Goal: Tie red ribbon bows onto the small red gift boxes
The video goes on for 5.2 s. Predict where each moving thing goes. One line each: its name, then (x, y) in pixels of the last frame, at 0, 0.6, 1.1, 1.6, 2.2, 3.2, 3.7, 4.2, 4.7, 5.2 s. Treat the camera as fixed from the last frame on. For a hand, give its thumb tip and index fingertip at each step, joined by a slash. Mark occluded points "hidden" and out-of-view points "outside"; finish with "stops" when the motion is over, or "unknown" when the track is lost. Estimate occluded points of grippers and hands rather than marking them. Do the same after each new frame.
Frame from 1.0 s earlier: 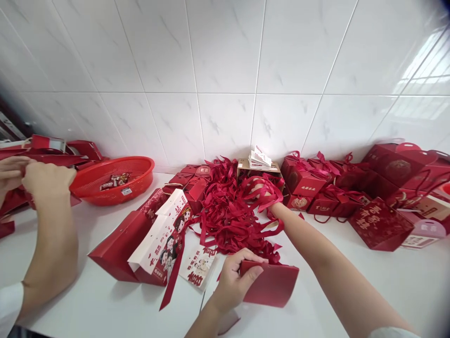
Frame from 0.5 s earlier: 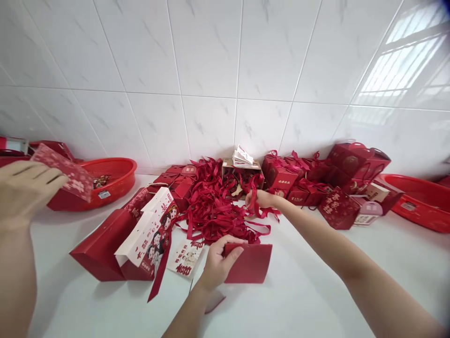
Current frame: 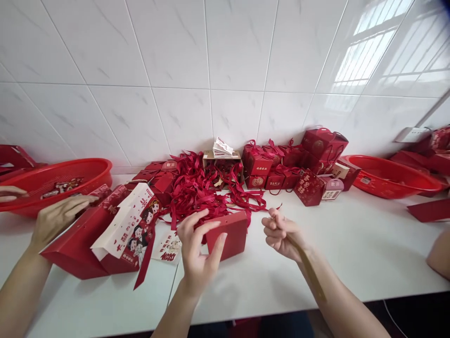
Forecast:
small plain red gift box: (228, 235) (228, 239) (228, 239) (228, 239) (228, 238) (232, 252) (248, 251) (247, 270) (251, 272) (245, 270)
tan strap handle: (309, 270) (277, 325) (276, 331) (268, 335) (236, 248) (237, 254) (223, 258) (223, 294) (228, 308) (223, 302)
left hand: (222, 235)/(221, 225) (248, 306)/(251, 306) (252, 313)/(253, 327) (250, 320)/outside (224, 230)/(210, 208) (236, 256)/(227, 243) (217, 264)/(214, 267) unknown
right hand: (275, 219)/(273, 217) (256, 327)/(254, 305) outside/(250, 332) outside/(243, 337) (238, 240)/(241, 239) (235, 242)/(243, 233) (249, 248)/(260, 245) (250, 298)/(260, 285) (251, 296)/(263, 286) (241, 297)/(253, 288)

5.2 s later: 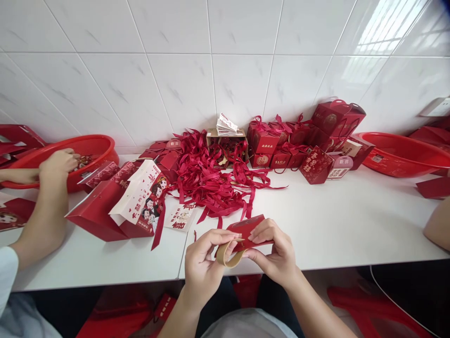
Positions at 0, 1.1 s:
tan strap handle: (227, 256) (238, 274)
left hand: (233, 244)/(234, 242) (243, 264)/(248, 263)
right hand: (243, 253)/(254, 246) (249, 254)/(262, 255)

